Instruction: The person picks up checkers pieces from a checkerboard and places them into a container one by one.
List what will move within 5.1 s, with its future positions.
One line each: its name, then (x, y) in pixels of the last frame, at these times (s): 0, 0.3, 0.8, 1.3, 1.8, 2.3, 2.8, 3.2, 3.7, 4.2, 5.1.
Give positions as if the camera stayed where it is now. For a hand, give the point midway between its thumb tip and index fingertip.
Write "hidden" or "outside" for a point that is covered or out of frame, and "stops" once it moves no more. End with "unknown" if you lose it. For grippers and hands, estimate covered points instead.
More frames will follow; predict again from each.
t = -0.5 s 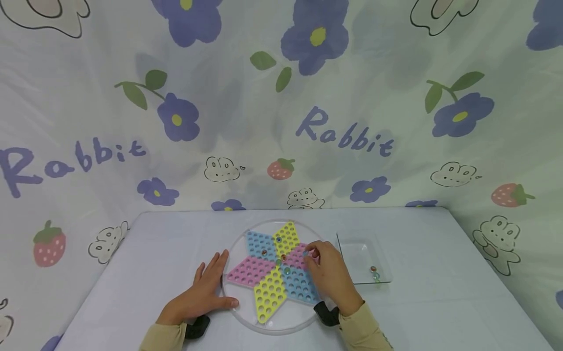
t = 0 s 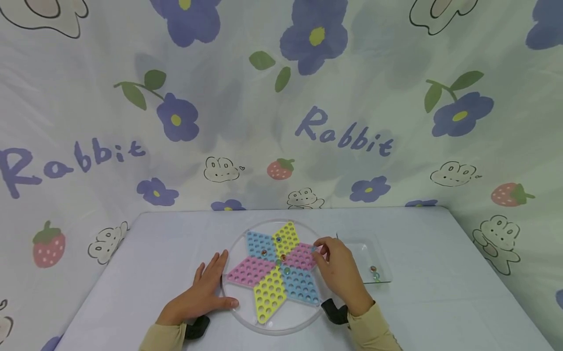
blue glass marble: (315, 250) (320, 246) (329, 243) (337, 241) (343, 241) (345, 243) (346, 245) (352, 248) (360, 252) (369, 256) (369, 256)
right hand: (305, 252) (311, 249) (320, 245) (328, 243) (334, 243) (336, 246) (337, 248) (336, 248) (333, 246) (321, 247) (301, 250)

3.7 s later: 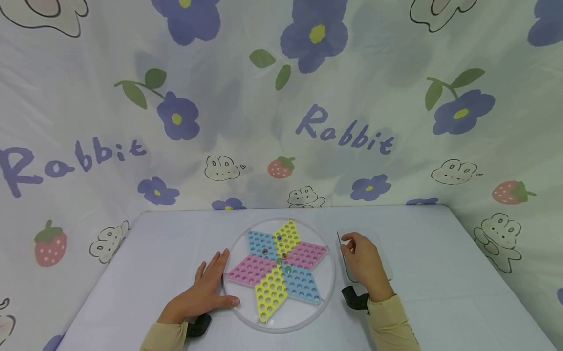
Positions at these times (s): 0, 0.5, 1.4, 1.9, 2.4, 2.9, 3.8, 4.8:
right hand: (334, 244) (322, 245) (302, 249) (286, 256) (280, 262) (276, 268) stops

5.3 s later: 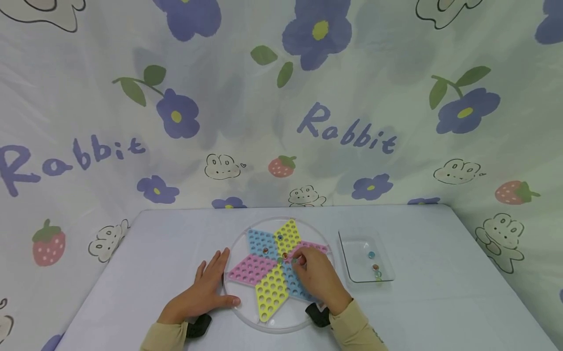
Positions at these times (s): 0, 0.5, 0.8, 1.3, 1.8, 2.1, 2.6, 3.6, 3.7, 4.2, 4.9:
pale green glass marble: (294, 261) (304, 255) (309, 252) (320, 247) (329, 243) (333, 241) (339, 241) (345, 241) (345, 241) (346, 244) hidden
right hand: (285, 264) (293, 258) (299, 256) (310, 250) (318, 246) (323, 245) (330, 243) (337, 243) stops

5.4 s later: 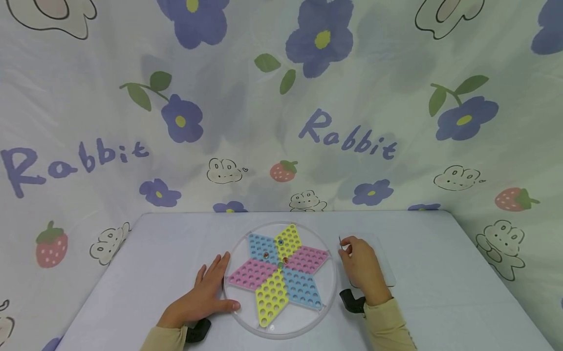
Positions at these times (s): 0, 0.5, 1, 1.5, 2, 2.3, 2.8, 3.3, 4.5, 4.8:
right hand: (332, 250) (324, 251) (319, 251) (311, 250) (301, 252) (296, 254) (287, 258) (280, 258) (274, 264) (274, 264)

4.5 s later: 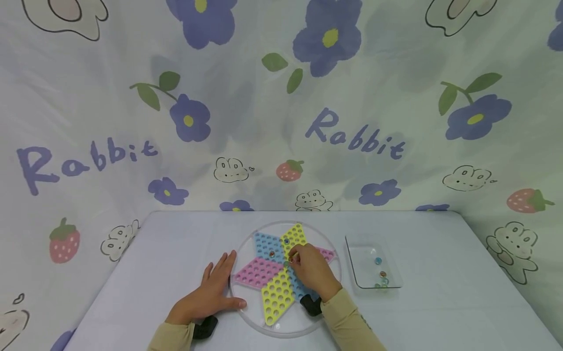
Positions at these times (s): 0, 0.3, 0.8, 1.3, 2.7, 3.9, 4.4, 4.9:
amber glass marble: (291, 259) (292, 259) (292, 259) (294, 258) (320, 253) (338, 250) (344, 248) (346, 248)
right hand: (280, 263) (280, 263) (280, 263) (283, 263) (310, 257) (329, 252) (334, 252) (336, 252)

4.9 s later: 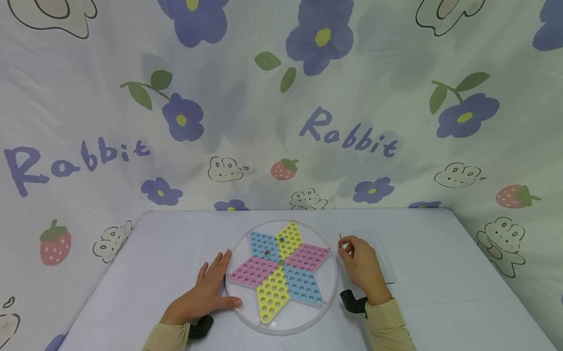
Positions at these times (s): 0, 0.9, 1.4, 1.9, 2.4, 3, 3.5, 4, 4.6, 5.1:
amber glass marble: (340, 246) (347, 247) (356, 252) (365, 257) (374, 262) stops
right hand: (331, 249) (339, 249) (338, 250) (331, 246) (318, 247) (299, 251) (288, 252) (281, 255) (275, 261) (272, 263)

